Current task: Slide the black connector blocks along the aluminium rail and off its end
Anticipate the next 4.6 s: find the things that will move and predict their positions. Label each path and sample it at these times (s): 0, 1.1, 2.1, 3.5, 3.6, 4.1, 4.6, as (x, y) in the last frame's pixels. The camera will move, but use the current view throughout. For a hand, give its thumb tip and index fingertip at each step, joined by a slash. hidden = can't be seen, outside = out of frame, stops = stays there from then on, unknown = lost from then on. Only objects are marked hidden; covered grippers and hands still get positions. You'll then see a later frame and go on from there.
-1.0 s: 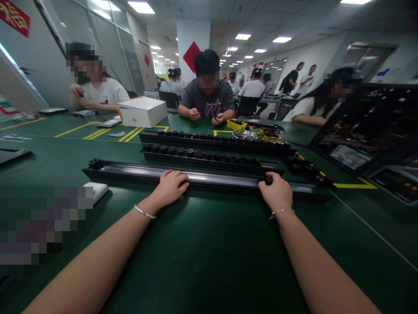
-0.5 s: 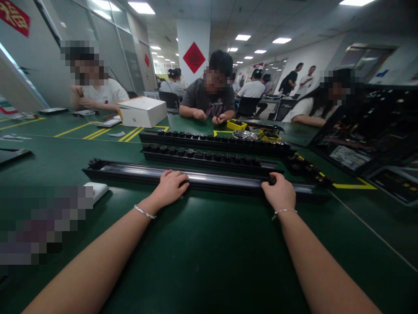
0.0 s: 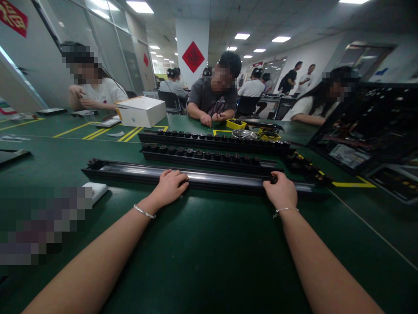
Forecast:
black connector block: (274, 179) (283, 179) (288, 179) (298, 182) (299, 182) (303, 182) (305, 182)
right hand: (268, 181)/(271, 174) (276, 182)/(280, 175) (281, 183)/(285, 173) (290, 184)/(295, 177) (289, 184)/(295, 177) (293, 184)/(298, 178) (293, 184)/(301, 179)

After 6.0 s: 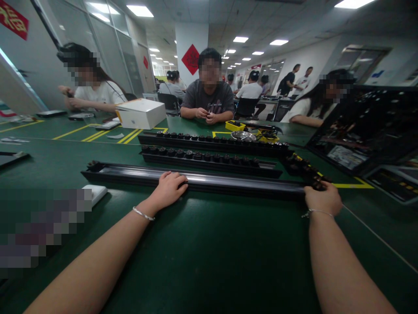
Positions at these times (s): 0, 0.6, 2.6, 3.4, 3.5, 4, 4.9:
black connector block: (319, 186) (322, 187) hidden (349, 199) stops
black connector block: (95, 167) (95, 167) (95, 167) (93, 165) (95, 165) (102, 166) (109, 170)
left hand: (187, 184)/(187, 184) (186, 185)/(187, 184) (157, 168)/(152, 157) (113, 168)/(98, 163) (112, 170)/(97, 168) (112, 170)/(103, 166) (126, 170)/(108, 165)

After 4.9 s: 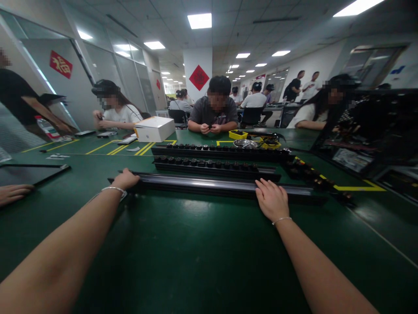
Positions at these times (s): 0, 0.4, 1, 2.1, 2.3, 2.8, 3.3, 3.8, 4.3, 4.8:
black connector block: (129, 176) (138, 177) (143, 175) (144, 175) (145, 175) (147, 176) (149, 176) (150, 176) (152, 176) (154, 176)
left hand: (141, 177)/(127, 173) (148, 176)/(128, 171) (150, 176)/(132, 171) (150, 175)/(137, 172) (151, 175)/(140, 173) (153, 175)/(146, 176) (155, 175)/(148, 175) (156, 175)/(148, 175) (158, 175)/(151, 175) (160, 175)/(154, 175)
right hand: (258, 188)/(256, 181) (258, 189)/(256, 182) (254, 191)/(255, 183) (254, 192)/(254, 191) stops

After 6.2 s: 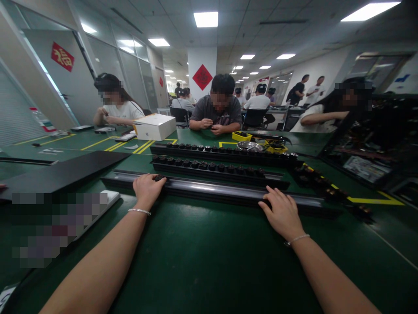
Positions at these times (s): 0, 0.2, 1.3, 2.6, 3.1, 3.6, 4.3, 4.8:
black connector block: (157, 179) (158, 179) (163, 179) (168, 180) (170, 180) (170, 180) (172, 181) (174, 181)
left hand: (164, 178)/(159, 178) (165, 178)/(159, 179) (170, 178)/(164, 179) (176, 180)/(169, 181) (177, 180)/(170, 181) (178, 180)/(171, 182) (180, 180)/(173, 182) (182, 181)/(175, 182)

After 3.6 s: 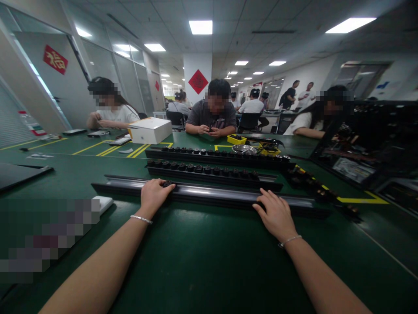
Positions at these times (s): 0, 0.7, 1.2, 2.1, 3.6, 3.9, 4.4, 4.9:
black connector block: (166, 184) (168, 185) (169, 185) (173, 185) (182, 187) (185, 186) (187, 187) (191, 188)
left hand: (173, 184)/(167, 186) (175, 185)/(168, 186) (177, 185)/(170, 186) (180, 185)/(173, 187) (184, 189)/(179, 187) (184, 187)/(180, 188) (180, 187)/(181, 190) (184, 189)/(186, 191)

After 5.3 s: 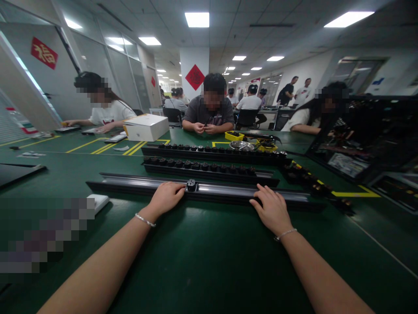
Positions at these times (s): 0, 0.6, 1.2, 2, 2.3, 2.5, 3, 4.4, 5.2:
black connector block: (191, 185) (194, 185) (198, 185) (202, 186) (203, 185) (205, 186) (206, 185) (212, 187) (214, 187)
left hand: (184, 189)/(187, 188) (187, 192)/(190, 187) (189, 193)/(192, 187) (191, 199)/(197, 188) (192, 199)/(197, 189) stops
right hand: (251, 200)/(253, 199) (251, 199)/(253, 199) (251, 200)/(252, 198) (217, 202)/(209, 192) (216, 201)/(207, 192) (217, 202)/(208, 192) (218, 202)/(209, 192) (223, 201)/(215, 193) (224, 201)/(217, 193)

